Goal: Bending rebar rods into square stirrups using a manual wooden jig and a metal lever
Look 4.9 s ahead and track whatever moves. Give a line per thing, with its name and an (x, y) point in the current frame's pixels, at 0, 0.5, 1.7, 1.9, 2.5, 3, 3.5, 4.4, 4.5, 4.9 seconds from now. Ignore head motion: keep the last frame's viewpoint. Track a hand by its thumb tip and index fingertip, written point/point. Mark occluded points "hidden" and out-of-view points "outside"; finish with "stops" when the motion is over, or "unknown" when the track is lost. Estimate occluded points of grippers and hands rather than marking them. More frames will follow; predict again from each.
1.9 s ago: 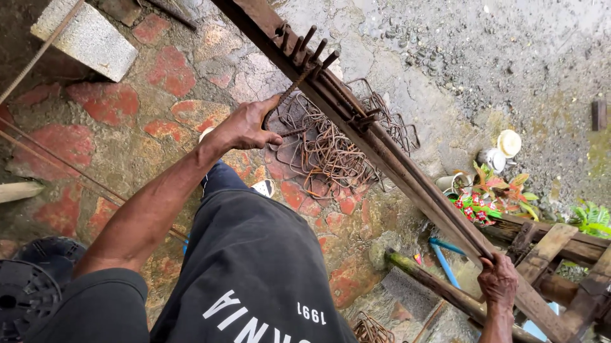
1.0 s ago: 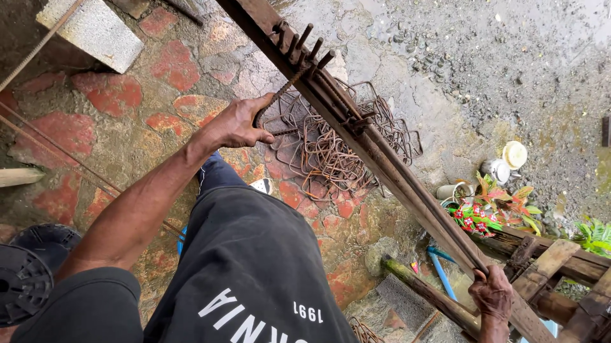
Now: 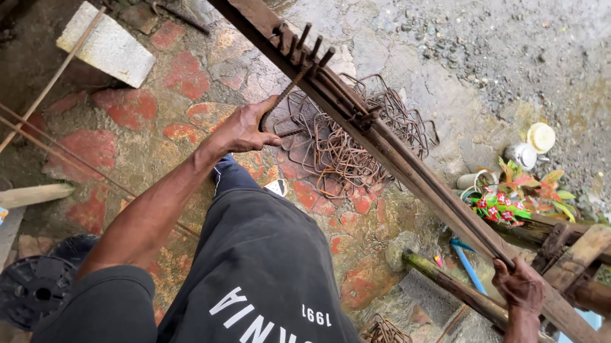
long metal pipe lever: (442, 197) (440, 197) (441, 198) (439, 198) (429, 204) (414, 221) (399, 240) (371, 245) stops
left hand: (280, 144)/(275, 95) (278, 146)/(272, 95) (276, 146)/(274, 95) (277, 142)/(274, 96) (255, 134)/(258, 132) (257, 125)/(260, 123) (253, 127)/(259, 125) (263, 135)/(265, 133) stops
right hand: (496, 260)/(510, 271) (496, 262)/(504, 269) (494, 264)/(501, 272) (486, 261)/(502, 275) (508, 270)/(500, 280) unknown

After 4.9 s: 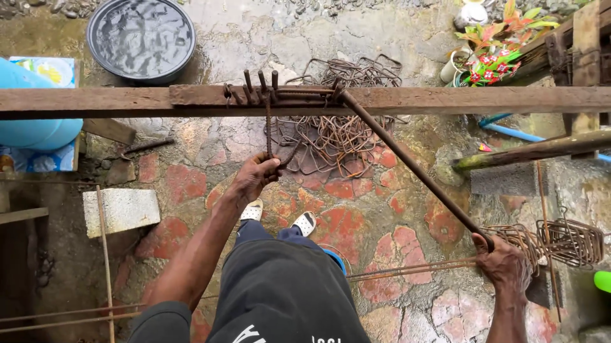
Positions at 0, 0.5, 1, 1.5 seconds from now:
bent ribbed rebar rod: (270, 94) (269, 93) (269, 96) (282, 104)
long metal pipe lever: (418, 171) (419, 172) (413, 180) (362, 215)
right hand: (474, 241)/(484, 251) (475, 238)/(479, 243) (456, 247)/(463, 263) (354, 296)/(357, 319)

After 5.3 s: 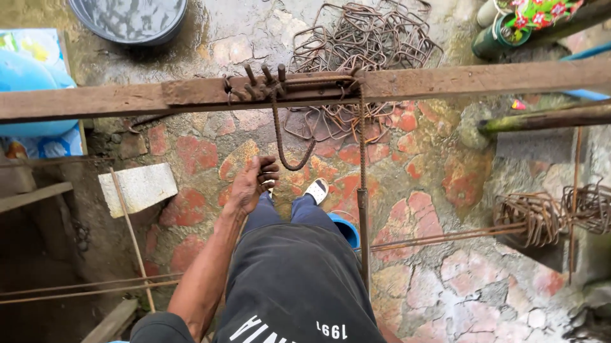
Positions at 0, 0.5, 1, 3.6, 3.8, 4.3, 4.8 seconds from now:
bent ribbed rebar rod: (278, 87) (278, 87) (276, 89) (279, 86) (279, 86) (280, 99) (266, 68)
long metal pipe lever: hidden hidden (361, 270) (357, 228) (364, 206) (367, 189) (388, 214)
left hand: (256, 156)/(273, 158) (252, 167)/(262, 170) (257, 134)/(284, 143) (227, 178)/(227, 182) (239, 151)/(241, 155) (269, 103)/(281, 109) (234, 91)/(250, 117)

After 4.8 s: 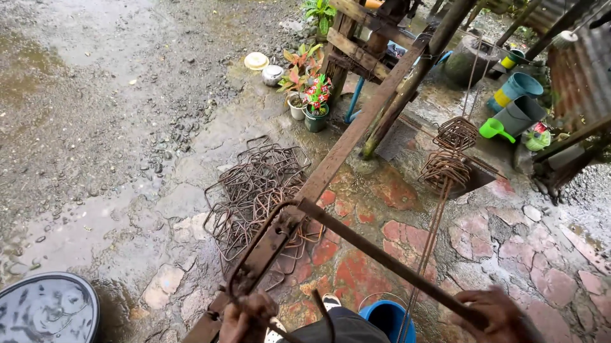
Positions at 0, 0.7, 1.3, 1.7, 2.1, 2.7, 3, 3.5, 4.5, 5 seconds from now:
bent ribbed rebar rod: (235, 272) (234, 282) (240, 271) (248, 281) (252, 283) (250, 288) (250, 285) (252, 283) (248, 287) (244, 283)
long metal pipe lever: (396, 267) (347, 178) (336, 131) (337, 128) (337, 136) (344, 140) (341, 147) (340, 147) (335, 148) (335, 149)
left hand: (234, 310)/(259, 314) (245, 315)/(255, 295) (262, 290)/(262, 277) (262, 295)/(266, 284) (268, 297)/(271, 286) (268, 301)/(277, 295) (266, 297)/(279, 292) (278, 308)/(284, 296) (273, 308)/(282, 299) (268, 308)/(276, 297)
right hand: (454, 319)/(455, 310) (354, 159)/(354, 164) (340, 117)/(339, 116) (345, 114)/(336, 108) (345, 117)/(340, 111) (368, 126)/(340, 121) (356, 145)/(337, 135) (362, 136)/(352, 119) (375, 111)/(382, 106) unknown

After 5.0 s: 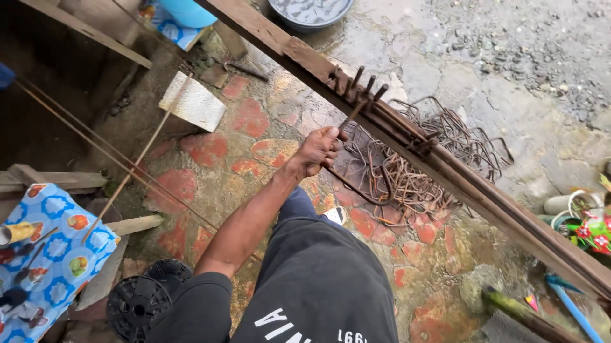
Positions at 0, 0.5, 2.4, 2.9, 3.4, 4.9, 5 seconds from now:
long metal pipe lever: (526, 232) (524, 233) hidden hidden (492, 278) (347, 254) (349, 251)

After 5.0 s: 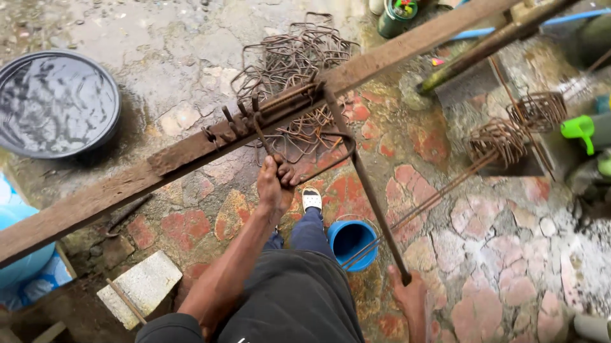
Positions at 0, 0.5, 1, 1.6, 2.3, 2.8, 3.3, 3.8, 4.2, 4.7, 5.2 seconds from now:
bent ribbed rebar rod: (257, 122) (254, 122) (253, 122) (253, 122) (253, 123) (302, 94) (295, 37) (253, 131) (250, 131) (249, 129) (259, 144)
long metal pipe lever: (368, 191) (366, 189) (368, 176) (373, 188) (415, 243) (379, 233) (387, 196) (395, 156) (377, 171) (372, 169) (366, 171)
left hand: (267, 157)/(278, 160) (263, 156)/(276, 158) (264, 157)/(277, 155) (262, 155)/(276, 154) (262, 158)/(269, 162) (263, 125)/(273, 128) (293, 25)/(339, 26) (289, 150)/(308, 148) (245, 151)/(265, 148) (250, 152)/(270, 154) (263, 166)/(281, 166)
right hand: (392, 264)/(402, 281) (358, 179)/(357, 185) (363, 177)/(367, 183) (363, 184)/(367, 193) (407, 262)/(406, 263) (383, 268)/(382, 280) unknown

